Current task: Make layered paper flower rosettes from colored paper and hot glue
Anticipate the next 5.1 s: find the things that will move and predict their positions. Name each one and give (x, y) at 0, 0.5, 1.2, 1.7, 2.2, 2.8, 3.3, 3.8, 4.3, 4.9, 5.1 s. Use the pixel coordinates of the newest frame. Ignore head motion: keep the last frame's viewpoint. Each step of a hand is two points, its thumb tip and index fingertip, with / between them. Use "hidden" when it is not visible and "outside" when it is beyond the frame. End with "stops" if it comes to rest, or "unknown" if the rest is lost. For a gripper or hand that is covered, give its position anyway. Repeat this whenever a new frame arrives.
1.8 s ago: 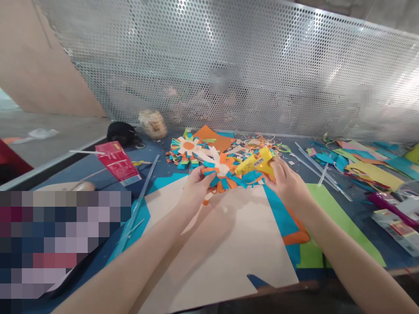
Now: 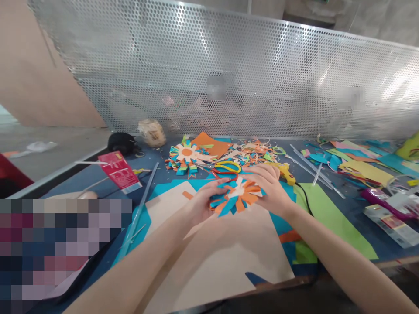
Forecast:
layered paper rosette with blue center: (238, 193) (241, 180) (240, 192) (245, 191) (245, 191) (245, 192) (238, 189) (234, 190) stops
left hand: (228, 189)/(229, 180) (217, 182)/(211, 159) (228, 195)/(233, 184) (227, 201)/(232, 202) (226, 198)/(232, 199) (228, 202)/(233, 197) (227, 193)/(228, 173) (225, 184)/(214, 159) (224, 184)/(216, 160) (223, 186)/(218, 164) (223, 186)/(218, 167)
right hand: (246, 191)/(242, 177) (250, 181)/(251, 183) (255, 190)/(249, 189) (262, 191)/(254, 190) (262, 189)/(255, 188) (263, 190)/(254, 190) (253, 189)/(250, 188) (246, 189)/(248, 191) stops

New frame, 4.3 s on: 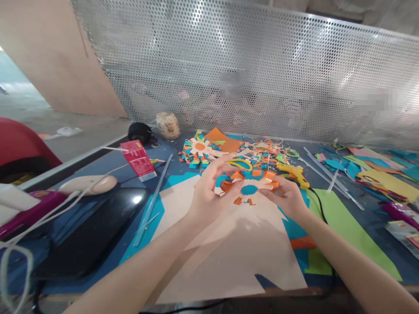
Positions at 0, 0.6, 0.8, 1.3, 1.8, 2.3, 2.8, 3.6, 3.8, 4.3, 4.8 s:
layered paper rosette with blue center: (248, 188) (248, 190) (248, 190) (248, 188) (247, 192) (252, 182) (257, 187) (257, 187) (256, 187) (259, 181) (262, 171)
left hand: (240, 182)/(234, 157) (240, 183)/(236, 161) (240, 184)/(237, 164) (242, 184)/(236, 164) (242, 177)/(231, 162) (219, 158)/(227, 161) (242, 182)/(240, 170) (248, 193)/(243, 174) (245, 189)/(241, 174) (237, 172)/(241, 173) (258, 216)/(261, 198)
right hand: (260, 189)/(263, 191) (259, 190)/(263, 193) (259, 190)/(262, 192) (259, 190)/(262, 192) (258, 192)/(261, 193) (262, 184)/(262, 185) (274, 192)/(267, 200) (268, 193)/(266, 202) (268, 193)/(265, 202) (276, 182)/(269, 184) (272, 172)/(273, 176)

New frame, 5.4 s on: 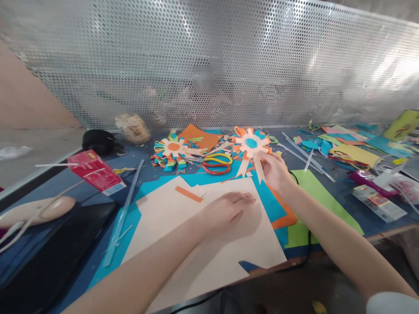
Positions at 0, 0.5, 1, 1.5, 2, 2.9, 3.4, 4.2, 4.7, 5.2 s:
layered paper rosette with blue center: (251, 144) (227, 166) (214, 160) (218, 162) (216, 160) (227, 168) (233, 171) (223, 178) stops
long translucent glue stick: (126, 208) (126, 208) (126, 208) (126, 208) (126, 208) (126, 208) (133, 196) (187, 124) (198, 154) (195, 153)
left hand: (243, 210)/(257, 205) (227, 181)/(220, 174) (214, 173)/(208, 169) (216, 174)/(210, 172) (213, 170)/(209, 168) unknown
right hand: (259, 152)/(260, 152) (237, 175)/(236, 169) (250, 177)/(244, 176) (256, 168)/(249, 168) (255, 176)/(240, 176) (170, 167)/(160, 171) (139, 212)/(139, 219) (184, 125)/(194, 123) (252, 141)/(243, 143) (236, 152)/(222, 135)

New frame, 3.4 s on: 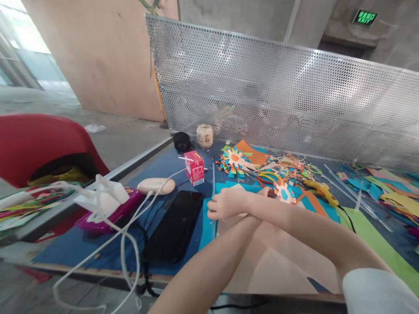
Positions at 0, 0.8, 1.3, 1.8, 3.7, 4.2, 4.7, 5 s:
long translucent glue stick: (214, 194) (296, 159) (271, 174) (267, 172) (275, 168) (283, 171) (290, 179) (317, 187)
left hand: (276, 191)/(276, 190) (276, 190)/(268, 181) (253, 168)/(261, 172) (257, 170)/(259, 173) (265, 176)/(261, 174) (270, 178)/(266, 175) (277, 183)/(273, 181) (288, 193)/(279, 184)
right hand: (219, 208)/(216, 213) (297, 159)/(298, 158) (318, 174)/(311, 174) (301, 179)/(290, 163) (306, 158)/(304, 163) unknown

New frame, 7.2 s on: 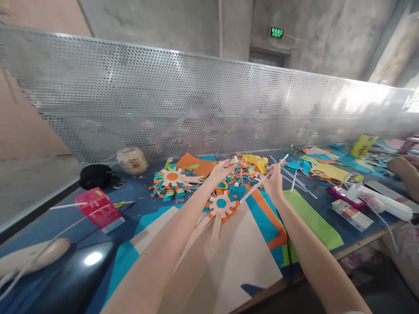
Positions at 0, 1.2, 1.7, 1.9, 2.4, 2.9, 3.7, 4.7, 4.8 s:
yellow hot glue gun: (256, 162) (256, 164) (253, 166) (252, 166) (256, 164) (262, 162) (253, 157) (237, 162) (237, 162)
long translucent glue stick: (264, 179) (262, 179) (259, 180) (259, 181) (262, 178) (267, 177) (275, 189) (294, 180) (294, 181)
left hand: (237, 166)/(234, 162) (233, 160)/(230, 161) (236, 162)/(238, 160) (236, 163)/(238, 161) (231, 162)/(231, 160) (235, 157)/(230, 155) (260, 169)/(261, 172) (244, 175)/(240, 172) (244, 175)/(241, 172)
right hand: (260, 174)/(269, 171) (261, 176)/(268, 172) (259, 178)/(264, 173) (259, 179)/(263, 173) (262, 176)/(267, 172) (265, 171)/(273, 170) (265, 166)/(263, 168) (274, 163)/(268, 167) (274, 162)/(268, 167)

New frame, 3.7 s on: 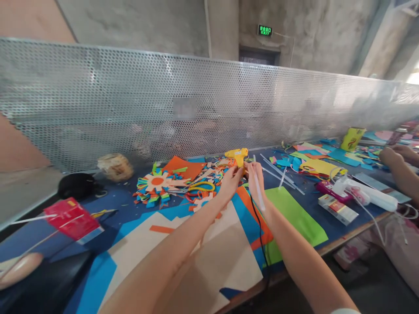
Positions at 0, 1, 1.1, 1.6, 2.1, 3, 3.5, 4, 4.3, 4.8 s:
yellow hot glue gun: (238, 156) (222, 162) (223, 162) (222, 162) (223, 162) (227, 161) (226, 162) (229, 162) stops
long translucent glue stick: (259, 188) (275, 178) (276, 178) (276, 178) (278, 178) (292, 184) (279, 195) (273, 201) (285, 187) (285, 187)
left hand: (244, 168)/(246, 171) (230, 175)/(227, 172) (230, 175)/(227, 172) (229, 175)/(227, 172) (230, 176)/(228, 173) (232, 177)/(229, 174) (233, 177)/(231, 173) (235, 178)/(232, 173) stops
right hand: (249, 165)/(247, 167) (255, 161)/(250, 165) (255, 161)/(250, 165) (254, 161)/(249, 167) (256, 160)/(251, 165) (253, 162)/(251, 157) (249, 163)/(247, 160) (242, 169)/(239, 165) (249, 162)/(247, 164) (248, 163)/(248, 162)

